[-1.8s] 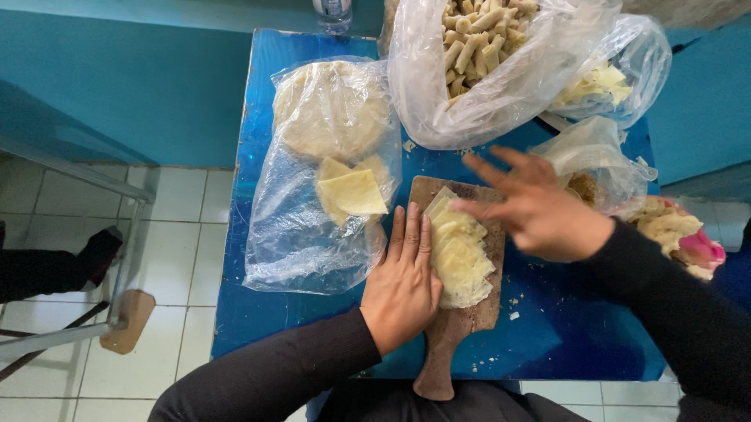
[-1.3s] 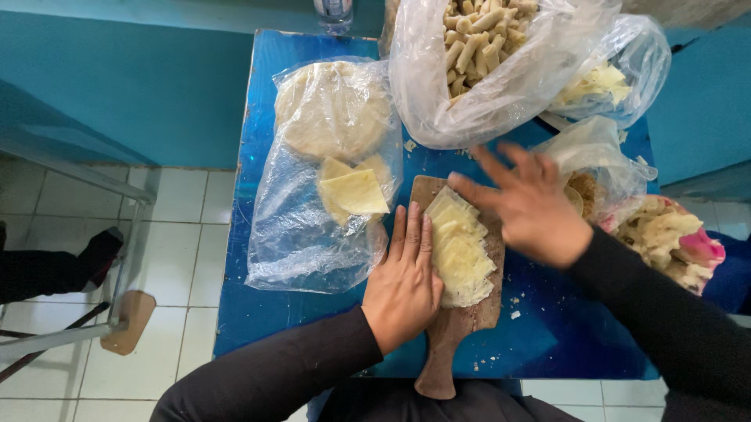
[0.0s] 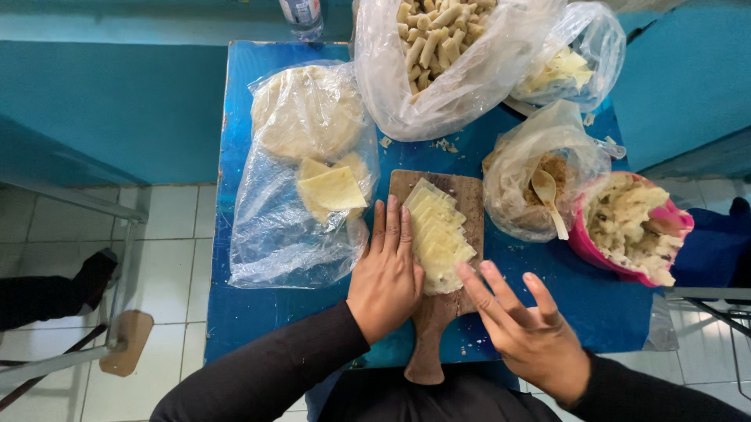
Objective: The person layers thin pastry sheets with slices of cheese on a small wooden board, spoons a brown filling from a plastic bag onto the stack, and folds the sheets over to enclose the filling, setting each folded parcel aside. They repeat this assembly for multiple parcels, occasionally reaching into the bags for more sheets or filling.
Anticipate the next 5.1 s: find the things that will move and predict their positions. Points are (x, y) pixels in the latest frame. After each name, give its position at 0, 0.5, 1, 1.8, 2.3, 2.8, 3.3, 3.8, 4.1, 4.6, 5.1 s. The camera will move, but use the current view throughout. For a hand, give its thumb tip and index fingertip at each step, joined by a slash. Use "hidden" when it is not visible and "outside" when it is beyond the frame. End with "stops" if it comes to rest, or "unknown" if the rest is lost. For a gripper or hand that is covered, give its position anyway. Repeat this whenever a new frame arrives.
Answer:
white plastic spoon: (549, 199) (551, 194) (569, 173) (570, 173) (489, 251) (467, 276) (562, 206) stops
left hand: (418, 265)/(402, 208) (418, 262)/(402, 206) (417, 261)/(401, 207) (418, 272)/(412, 253) (422, 277)/(407, 275) (420, 274)/(409, 274) (435, 271)/(433, 251) (440, 276)/(443, 245) (441, 286)/(446, 269) (437, 288)/(437, 273) (422, 266)/(427, 263)
right hand: (496, 309)/(483, 288) (555, 225)/(563, 207) (602, 171)/(603, 171) (607, 163)/(607, 166) (526, 244)/(517, 238) (519, 309)/(493, 292) (545, 242)/(551, 213) (464, 278)/(468, 267) (468, 273)/(466, 252) (457, 269)/(454, 262) (454, 271)/(446, 261)

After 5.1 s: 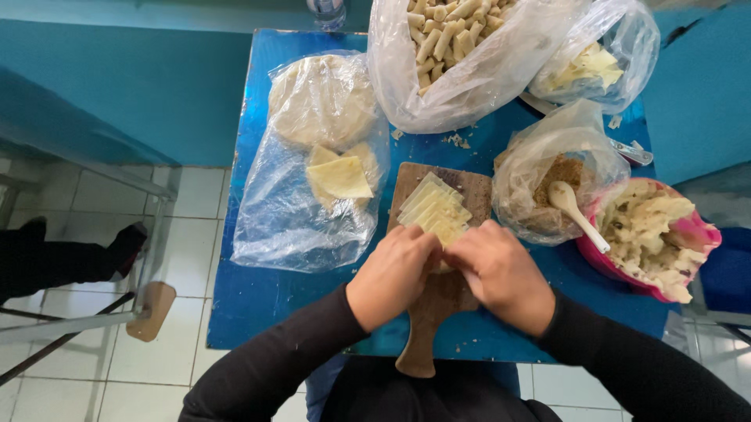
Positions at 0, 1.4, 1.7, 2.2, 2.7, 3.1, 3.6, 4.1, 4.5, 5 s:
white plastic spoon: (573, 210) (573, 210) (573, 210) (573, 210) (574, 212) (578, 205) (580, 176) (595, 185) (598, 186) (587, 174)
thin pastry sheet parcel: (444, 256) (441, 254) (437, 240) (588, 184) hidden hidden hidden hidden hidden hidden
left hand: (427, 261)/(432, 259) (425, 265)/(430, 259) (424, 255)/(429, 245) (427, 251)/(422, 238) (427, 248)/(416, 245) (425, 252)/(412, 245) (426, 251)/(411, 246) (425, 255)/(411, 249) stops
right hand: (459, 269)/(451, 258) (450, 260)/(448, 249) (464, 260)/(443, 235) (557, 148)/(558, 126) (574, 184)/(578, 182) (600, 230)/(603, 211) (595, 173)/(606, 173) (641, 171)/(639, 177) (643, 179)/(632, 188) (618, 166)/(614, 167)

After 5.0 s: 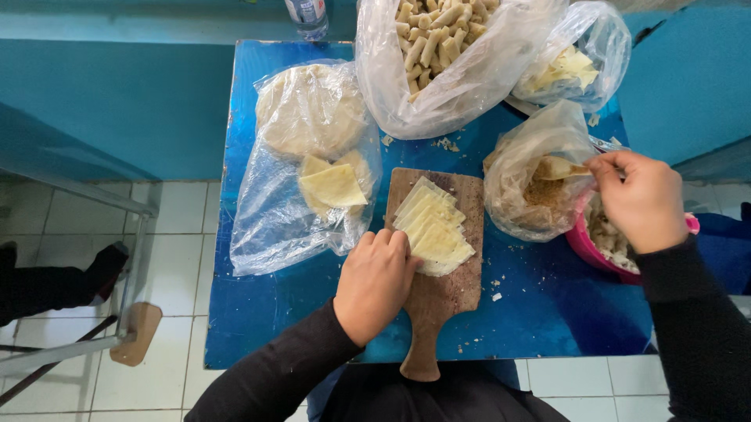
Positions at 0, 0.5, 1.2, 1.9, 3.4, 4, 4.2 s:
white plastic spoon: (568, 170) (574, 179) (468, 244) (571, 189) (533, 195) stops
left hand: (417, 261)/(402, 255) (418, 265)/(403, 257) (416, 262)/(403, 255) (424, 256)/(423, 247) (432, 283)/(437, 264) (427, 251)/(428, 245) (423, 260)/(429, 256)
right hand: (597, 161)/(593, 162) (616, 172)/(606, 178) (503, 262)/(494, 241) (594, 195)/(594, 192) (462, 273)/(453, 259) (451, 251)/(452, 241) (466, 256)/(443, 241)

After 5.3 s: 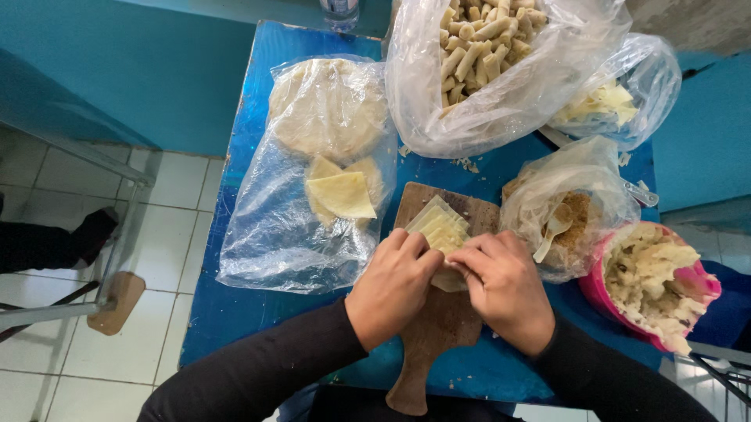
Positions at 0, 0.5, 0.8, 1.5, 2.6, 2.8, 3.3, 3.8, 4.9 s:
white plastic spoon: (553, 230) (553, 230) (553, 230) hidden (584, 198) (598, 205) (486, 252) (461, 266) (566, 247)
thin pastry sheet parcel: (446, 260) (444, 253) (439, 240) (468, 218) hidden hidden hidden hidden hidden
left hand: (426, 278)/(432, 267) (430, 265)/(433, 259) (420, 257)/(436, 231) (451, 239)/(459, 218) (420, 257)/(406, 251) (420, 257)/(404, 251) (418, 266)/(403, 255) (414, 269)/(406, 261) (438, 273)/(444, 253)
right hand: (460, 269)/(453, 258) (460, 267)/(449, 247) (462, 262)/(445, 235) (542, 266)/(516, 239) (627, 187)/(606, 189) (664, 187)/(639, 193) (530, 239)/(509, 243) (498, 305)/(478, 284) (471, 285)/(475, 273)

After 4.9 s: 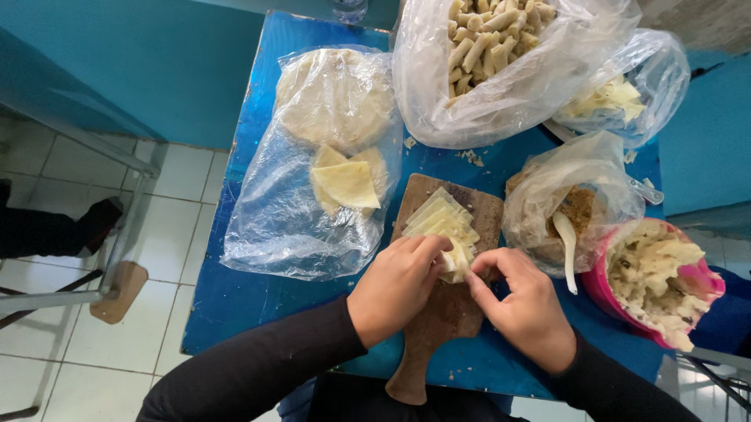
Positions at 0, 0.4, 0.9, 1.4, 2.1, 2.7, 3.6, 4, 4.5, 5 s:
thin pastry sheet parcel: (454, 261) (456, 265) (456, 267) (456, 262) (449, 250) (450, 250) (447, 244) (441, 230) (463, 225) hidden
left hand: (440, 267)/(446, 247) (435, 277)/(442, 268) (432, 276)/(443, 266) (440, 283)/(442, 264) (428, 258)/(440, 252) (429, 250)/(435, 245) (427, 253)/(432, 244) (423, 243)/(435, 226) (442, 245)/(459, 218) (500, 62)/(511, 15)
right hand: (472, 280)/(477, 269) (468, 279)/(470, 259) (467, 281)/(466, 259) (467, 269)/(464, 257) (466, 259)/(458, 245) (461, 254)/(460, 244) (462, 248)/(455, 238) (471, 252)/(448, 226) (472, 231)/(465, 205) (563, 275)/(550, 249)

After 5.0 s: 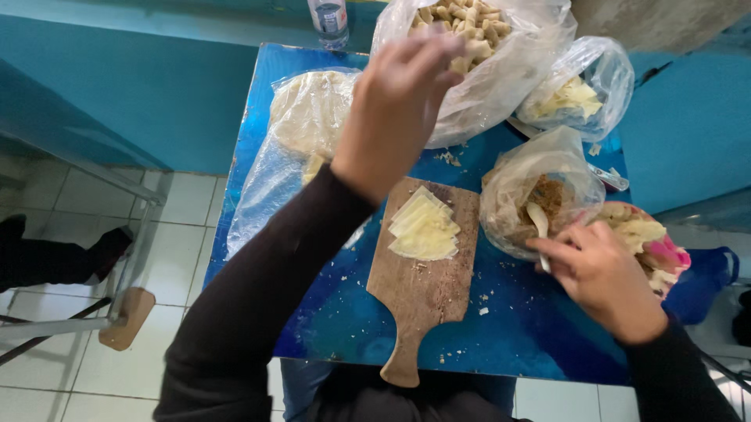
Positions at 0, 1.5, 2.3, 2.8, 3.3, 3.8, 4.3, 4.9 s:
white plastic spoon: (541, 229) (510, 219) (550, 226) (541, 224) stops
thin pastry sheet parcel: (426, 238) (426, 238) (434, 244) (435, 244) (435, 244) (436, 251) (438, 250) (430, 244)
left hand: (460, 74)/(462, 35) (412, 246)/(408, 236) (417, 245)/(418, 224) (423, 243)/(428, 224) (422, 256)/(431, 233) (422, 261)/(427, 256) (425, 255)/(426, 250) (416, 250)/(424, 241)
right hand: (547, 266)/(532, 242) (557, 212)/(540, 207) (549, 254)/(547, 239) (464, 257)/(470, 248) (453, 253)/(455, 241) (462, 267)/(445, 248) (448, 258)/(450, 248) (447, 257)/(438, 239)

